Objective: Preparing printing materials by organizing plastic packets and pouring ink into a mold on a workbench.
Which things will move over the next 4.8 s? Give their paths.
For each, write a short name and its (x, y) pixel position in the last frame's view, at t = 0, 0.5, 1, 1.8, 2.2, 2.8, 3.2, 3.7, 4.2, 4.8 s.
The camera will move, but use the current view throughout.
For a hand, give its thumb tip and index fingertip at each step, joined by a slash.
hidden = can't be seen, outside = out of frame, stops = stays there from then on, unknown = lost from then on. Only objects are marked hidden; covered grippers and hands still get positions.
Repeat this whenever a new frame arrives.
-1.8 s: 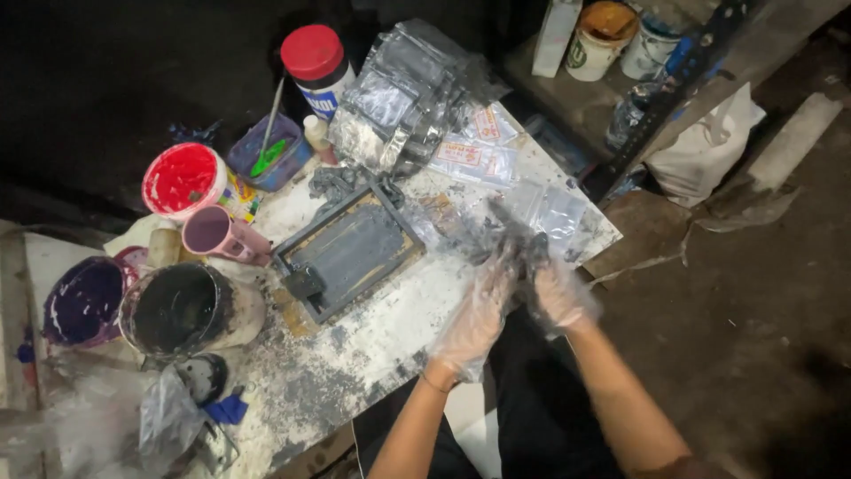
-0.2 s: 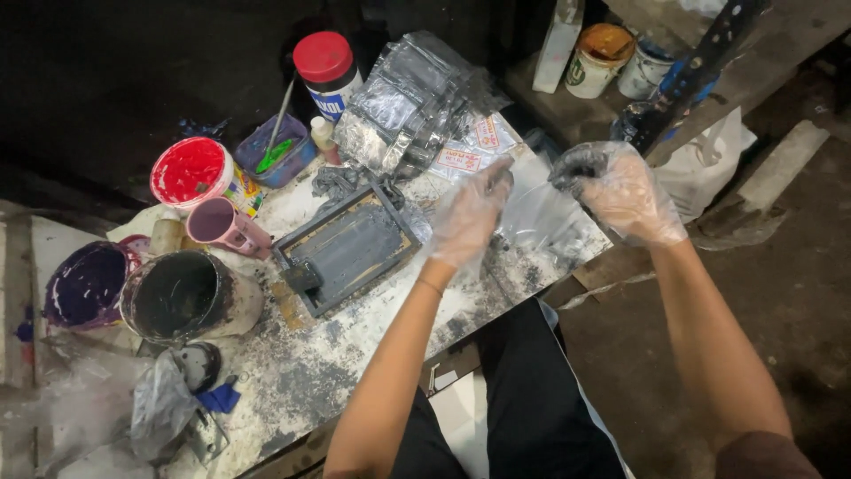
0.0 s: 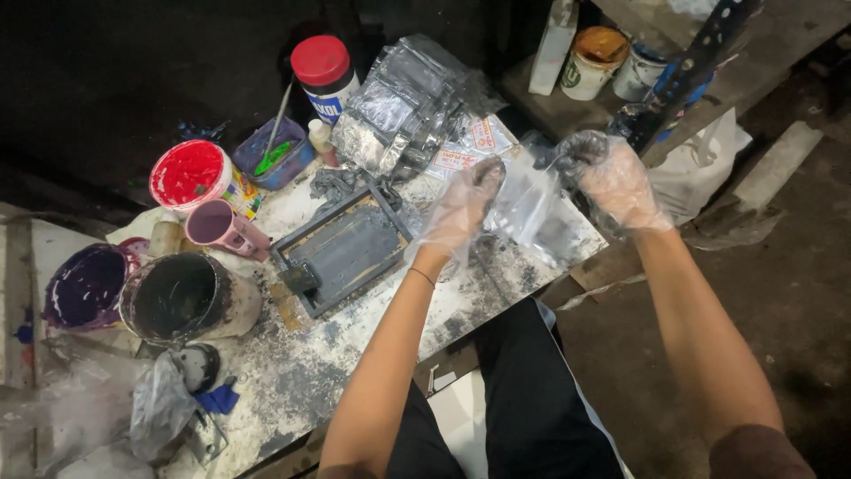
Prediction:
clear plastic sheet: (529, 197) (515, 179) (473, 194) (378, 329) (390, 316) stops
dark gray rag: (577, 154) (578, 145) (516, 243) (458, 301) (467, 250) stops
left hand: (500, 180)/(501, 165) (502, 166)/(486, 136) (453, 154)/(427, 118) (273, 367)/(234, 351) (323, 397)/(283, 379) (319, 398)/(285, 376) (311, 403)/(278, 378) (303, 385)/(268, 369) (306, 380)/(269, 362) (302, 377)/(270, 361)
right hand: (553, 154)/(556, 146) (545, 146)/(549, 136) (506, 261)/(486, 235) (445, 308)/(443, 286) (471, 267)/(477, 269) (471, 264)/(478, 259) (474, 260)/(480, 255) (475, 260)/(483, 255) (471, 268)/(482, 262) (466, 266)/(482, 263)

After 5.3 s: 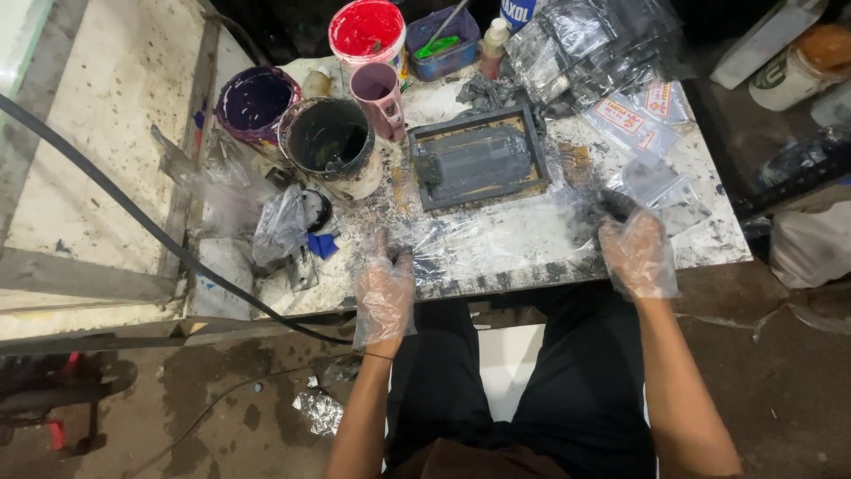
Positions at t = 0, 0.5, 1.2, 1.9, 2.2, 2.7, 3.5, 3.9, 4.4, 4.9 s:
dark gray rag: (612, 206) (605, 219) (583, 238) (601, 236) (574, 235) (555, 219) (555, 227) (557, 244) (499, 218) (501, 253)
right hand: (603, 226)/(621, 235) (596, 247)/(603, 260) (575, 268)/(581, 259) (583, 254)/(585, 237) (555, 249)/(556, 235) (542, 234)/(547, 226) (525, 248)/(534, 227) (546, 267)/(548, 251) (485, 242)/(486, 231) (495, 278)/(497, 267)

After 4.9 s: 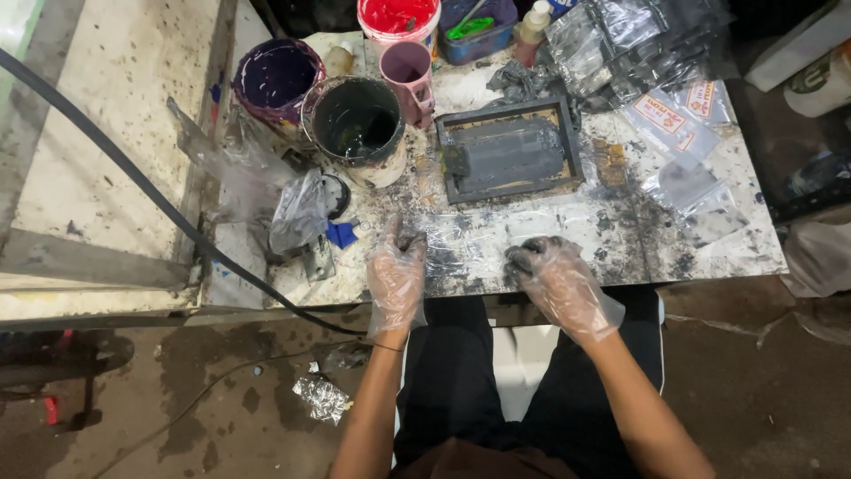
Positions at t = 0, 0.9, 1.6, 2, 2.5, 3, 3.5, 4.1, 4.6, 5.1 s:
dark gray rag: (529, 253) (475, 226) (478, 273) (524, 106) (535, 116) (547, 125) stops
gray screen printing frame: (509, 152) (509, 152) (509, 152) (509, 152) (512, 149) (471, 248) (463, 256) stops
small ink-stained squeegee: (456, 161) (456, 161) (456, 161) (456, 161) (456, 161) (456, 161) (456, 161) (456, 161) (456, 161) (454, 200)
left hand: (424, 247)/(400, 217) (423, 247)/(401, 220) (422, 249)/(396, 218) (441, 248)/(436, 221) (408, 252)/(412, 231) (400, 249)/(399, 216) (406, 249)/(403, 214) (412, 252)/(404, 216) (412, 254)/(398, 218) (414, 253)/(409, 212)
right hand: (519, 278)/(521, 266) (474, 246)/(479, 234) (467, 288)/(463, 273) (504, 145)/(506, 131) (530, 117)/(537, 119) (503, 234)/(517, 240) (506, 252)/(517, 256) (503, 253)/(516, 249) (497, 230)/(505, 214) (461, 220)/(464, 210)

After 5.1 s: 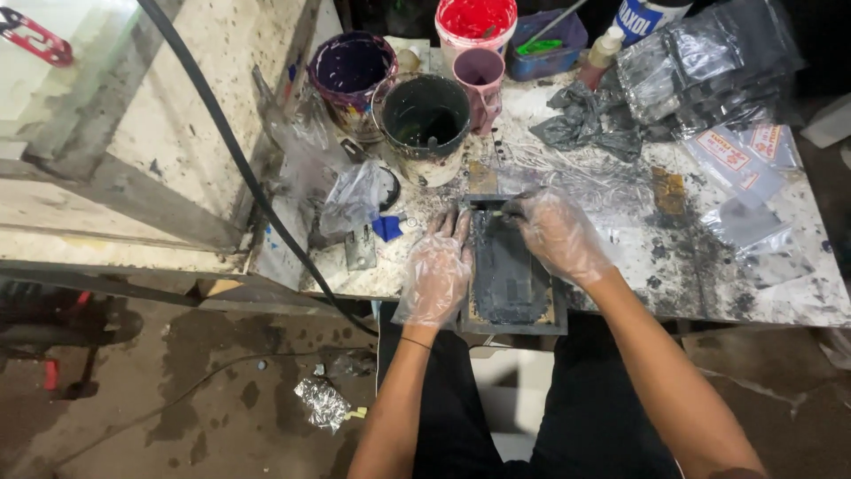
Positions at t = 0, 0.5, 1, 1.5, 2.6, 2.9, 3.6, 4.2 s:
small ink-stained squeegee: (505, 210) (510, 223) (504, 217) (506, 218) (510, 236) (516, 266) (540, 229) (535, 204)
right hand: (516, 228)/(520, 218) (531, 242)/(527, 229) (530, 233)/(528, 224) (522, 237)/(516, 217) (527, 247)/(534, 236) (536, 277)/(547, 266) (543, 244)/(554, 234) (549, 237)/(536, 209)

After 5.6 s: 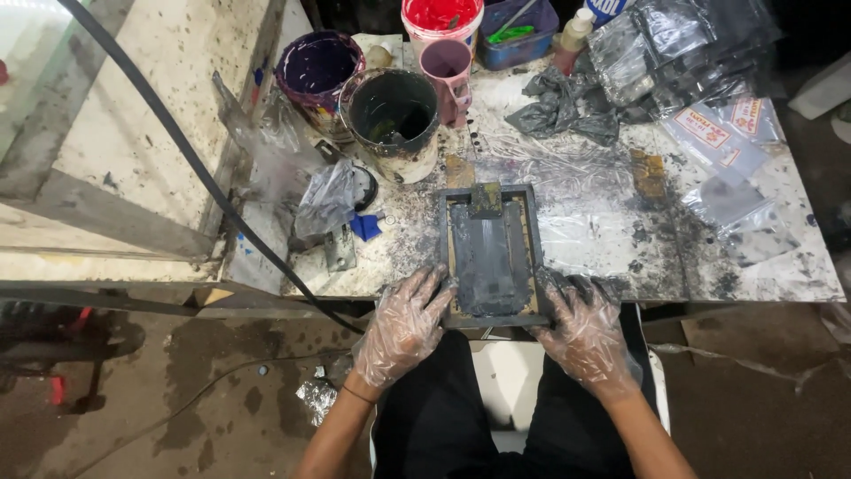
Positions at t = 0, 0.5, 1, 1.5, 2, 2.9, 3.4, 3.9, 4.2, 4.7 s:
gray screen printing frame: (492, 255) (488, 247) (525, 213) (543, 250) stops
small ink-stained squeegee: (485, 200) (485, 200) (485, 200) (485, 200) (485, 200) (547, 196) (540, 202) (538, 204) stops
left hand: (438, 328)/(455, 288) (424, 298)/(447, 255) (460, 259)/(477, 216) (494, 307)/(510, 268) (487, 314)/(506, 278) (483, 326)/(505, 286) (497, 245)/(503, 206) (507, 236)/(508, 190) stops
right hand: (538, 333)/(550, 295) (525, 323)/(553, 282) (541, 332)/(562, 297) (613, 331)/(595, 318) (601, 332)/(598, 316) (551, 212)/(554, 178) (546, 221)/(542, 189) (564, 217)/(544, 190) (565, 228)/(541, 209) (548, 238)/(529, 218)

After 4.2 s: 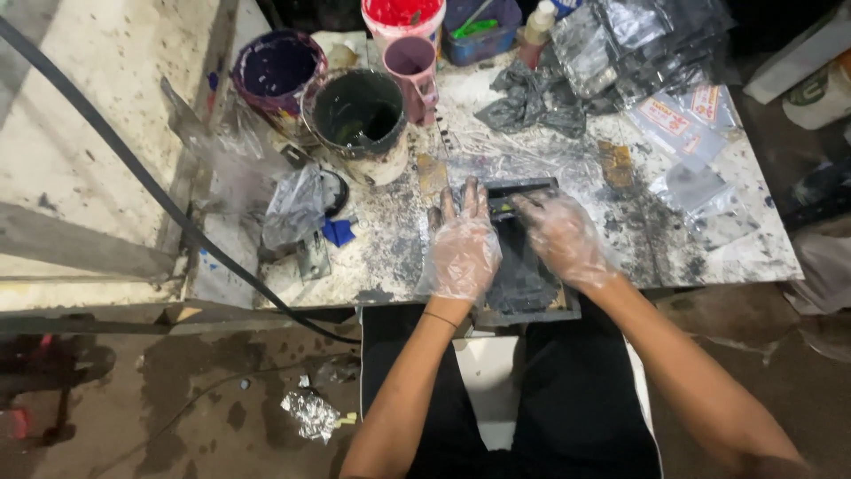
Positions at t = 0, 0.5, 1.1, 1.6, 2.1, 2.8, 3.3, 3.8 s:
small ink-stained squeegee: (507, 208) (506, 208) (511, 205) (512, 215) (529, 289) (510, 192) stops
left hand: (485, 239)/(482, 193) (485, 239)/(482, 191) (482, 238)/(482, 192) (481, 236)/(484, 189) (480, 235)/(484, 190) (480, 235)/(482, 191) (483, 230)/(483, 190) (426, 266)/(417, 226)
right hand: (541, 227)/(516, 210) (524, 239)/(504, 219) (527, 241)/(513, 217) (545, 237)/(533, 211) (552, 289)/(544, 271) (522, 196)/(514, 172) (567, 342)/(537, 327) (572, 341)/(552, 322)

